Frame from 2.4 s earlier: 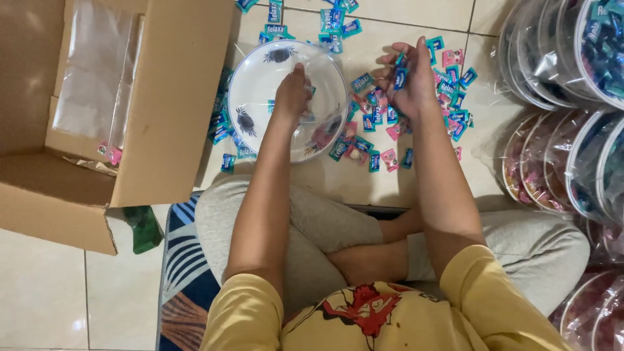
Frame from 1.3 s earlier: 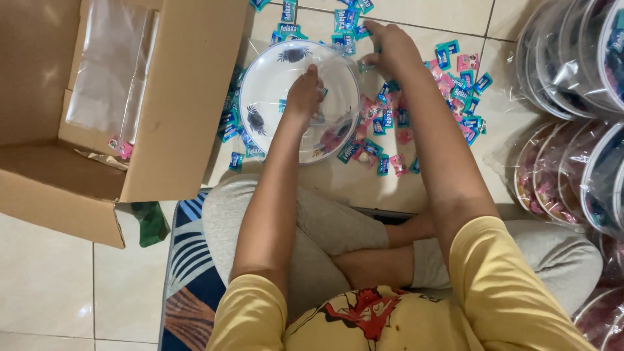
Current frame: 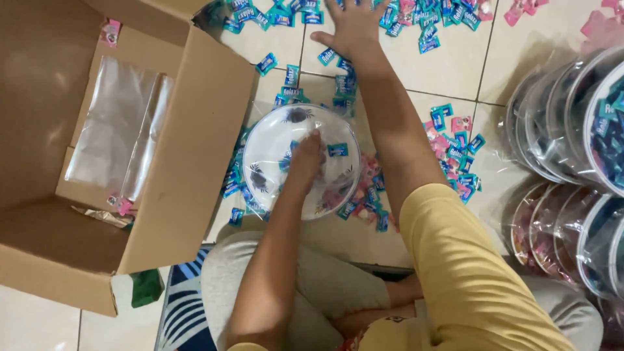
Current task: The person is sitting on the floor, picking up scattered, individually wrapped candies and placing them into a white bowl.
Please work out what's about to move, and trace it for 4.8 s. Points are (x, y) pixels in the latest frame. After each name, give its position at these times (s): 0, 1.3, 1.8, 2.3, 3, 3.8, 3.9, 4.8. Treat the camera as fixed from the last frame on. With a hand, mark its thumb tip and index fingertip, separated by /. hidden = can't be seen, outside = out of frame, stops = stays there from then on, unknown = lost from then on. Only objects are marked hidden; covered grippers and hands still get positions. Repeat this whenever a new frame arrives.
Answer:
handful of blue candies: hidden hidden hidden hidden (376, 129) (408, 130) (393, 135) hidden
left hand: (313, 129)/(322, 149) (317, 129)/(328, 147) (316, 129)/(329, 146) (317, 128)/(330, 144) (314, 129)/(325, 138) (315, 127)/(327, 146) (315, 127)/(326, 145) (312, 128)/(308, 129)
right hand: (310, 32)/outside (416, 131)/(423, 122) (438, 123)/(430, 105) (424, 131)/(417, 113) (373, 133)/(374, 122) (433, 115)/(412, 111) (413, 119)/(399, 117) (363, 112)/(365, 103)

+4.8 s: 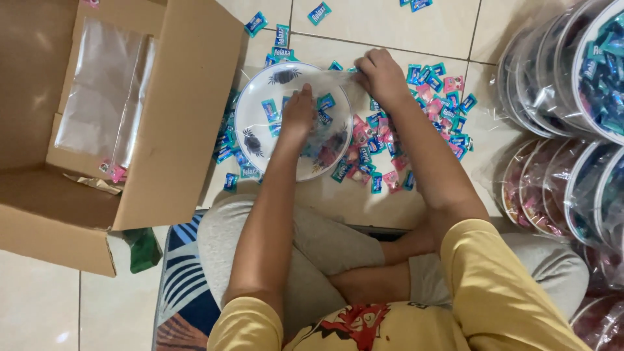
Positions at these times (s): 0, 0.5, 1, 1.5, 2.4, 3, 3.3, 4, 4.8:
clear plastic bag: (312, 113) (313, 112) (314, 111) (311, 111) (299, 106) (312, 112) (313, 112) (314, 112) (308, 109)
handful of blue candies: (359, 72) (417, 73) (403, 72) (390, 55) hidden hidden hidden hidden hidden
handful of blue candies: hidden hidden hidden hidden hidden (392, 60) (419, 78) (406, 76) (318, 91)
left hand: (304, 84)/(301, 90) (300, 82)/(316, 99) (301, 81)/(317, 99) (300, 82)/(317, 98) (299, 78)/(315, 93) (304, 83)/(318, 100) (303, 82)/(319, 101) (302, 81)/(318, 95) (294, 81)/(307, 95)
right hand: (356, 74)/(358, 64) (441, 50)/(422, 58) (422, 44)/(403, 55) (378, 57)/(384, 55) unknown

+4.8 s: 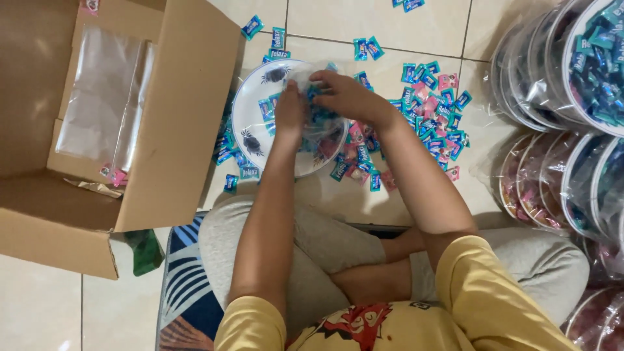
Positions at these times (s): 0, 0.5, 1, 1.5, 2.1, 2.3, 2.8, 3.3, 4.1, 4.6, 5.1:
handful of blue candies: hidden (368, 88) (364, 69) (392, 57) hidden hidden hidden hidden hidden hidden hidden
handful of blue candies: hidden hidden hidden hidden hidden (417, 70) (404, 97) (407, 69) (374, 63) (323, 87) hidden
right hand: (316, 96)/(314, 79) (372, 110)/(364, 84) (355, 76)/(360, 56) (382, 45)/(382, 47) (396, 78)/(395, 68) (414, 72)/(421, 62) (395, 107)/(405, 90) (404, 71)/(403, 61) (370, 64)/(376, 62) (318, 87)/(322, 78) outside

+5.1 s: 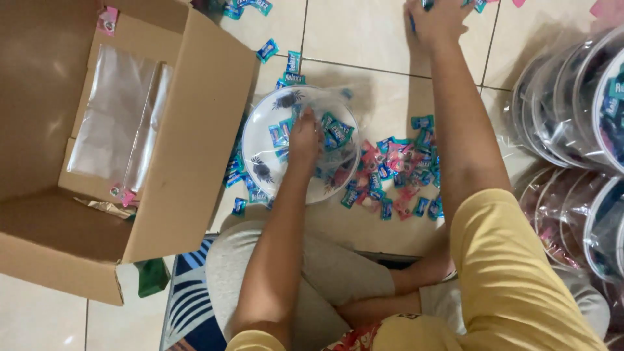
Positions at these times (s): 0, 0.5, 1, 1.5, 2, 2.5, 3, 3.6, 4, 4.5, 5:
handful of blue candies: (425, 10) (390, 64) (416, 95) (403, 101) (378, 109) hidden hidden hidden hidden hidden hidden
handful of blue candies: hidden hidden hidden hidden hidden (374, 102) (411, 107) (342, 121) hidden hidden hidden
left hand: (305, 107)/(317, 126) (306, 107)/(319, 125) (305, 107)/(319, 130) (307, 105)/(322, 121) (307, 104)/(308, 106) (304, 108)/(315, 108) (304, 107)/(317, 107) (310, 103)/(301, 105) (305, 104)/(305, 105) (305, 108)/(318, 120) (304, 106)/(307, 112)
right hand: (416, 2)/outside (386, 72)/(387, 60) (442, 80)/(436, 79) (423, 86)/(409, 81) (383, 110)/(372, 98) (364, 100)/(373, 95) (437, 91)/(413, 78) (373, 103)/(351, 104) (387, 73)/(377, 70) (346, 37)/(350, 9) (415, 120)/(426, 107)

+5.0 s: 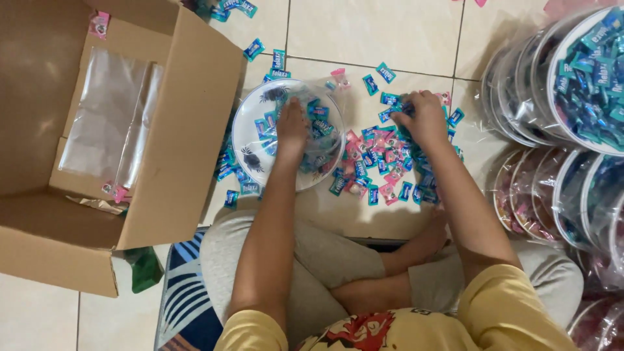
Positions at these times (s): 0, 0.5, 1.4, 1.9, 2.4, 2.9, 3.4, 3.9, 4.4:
handful of blue candies: (404, 107) (387, 78) (353, 91) hidden hidden hidden hidden hidden hidden
pile of pink and blue candies: (382, 161) (382, 161) (382, 161) (365, 184) (379, 100) (362, 74) stops
handful of blue candies: hidden hidden hidden hidden hidden (432, 120) (388, 87) (388, 97) (385, 101)
left hand: (291, 97)/(295, 105) (292, 99)/(305, 109) (295, 98)/(307, 104) (290, 95)/(299, 101) (294, 95)/(299, 103) (293, 95)/(298, 103) (293, 96)/(307, 108) stops
right hand: (397, 111)/(406, 98) (387, 84)/(396, 71) (357, 76)/(353, 78) (338, 153)/(356, 129) (350, 129)/(362, 89) (415, 118)/(445, 109) (392, 72)/(396, 57) (408, 78)/(393, 80) (392, 85)/(386, 72)

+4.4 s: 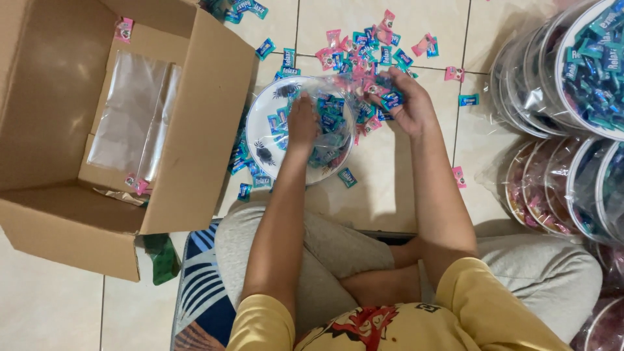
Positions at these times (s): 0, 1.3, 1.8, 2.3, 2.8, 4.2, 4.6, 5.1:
clear plastic bag: (317, 124) (314, 125) (311, 124) (313, 124) (312, 123) (313, 122) (306, 123) (304, 123)
handful of blue candies: (390, 97) (395, 99) (321, 114) hidden hidden hidden hidden hidden
handful of blue candies: hidden hidden hidden (394, 65) (425, 77) (400, 81) (312, 110) hidden
left hand: (302, 93)/(314, 104) (301, 93)/(310, 102) (302, 89)/(308, 95) (300, 93)/(315, 103) (299, 92)/(314, 102) (301, 91)/(311, 99) (297, 87)/(296, 91) (289, 90)/(300, 95)
right hand: (396, 80)/(390, 68) (387, 103)/(389, 94) (316, 106)/(318, 93) (388, 72)/(394, 57) (431, 73)/(427, 67) (399, 72)/(403, 72) (303, 103)/(306, 101) (376, 103)/(373, 88)

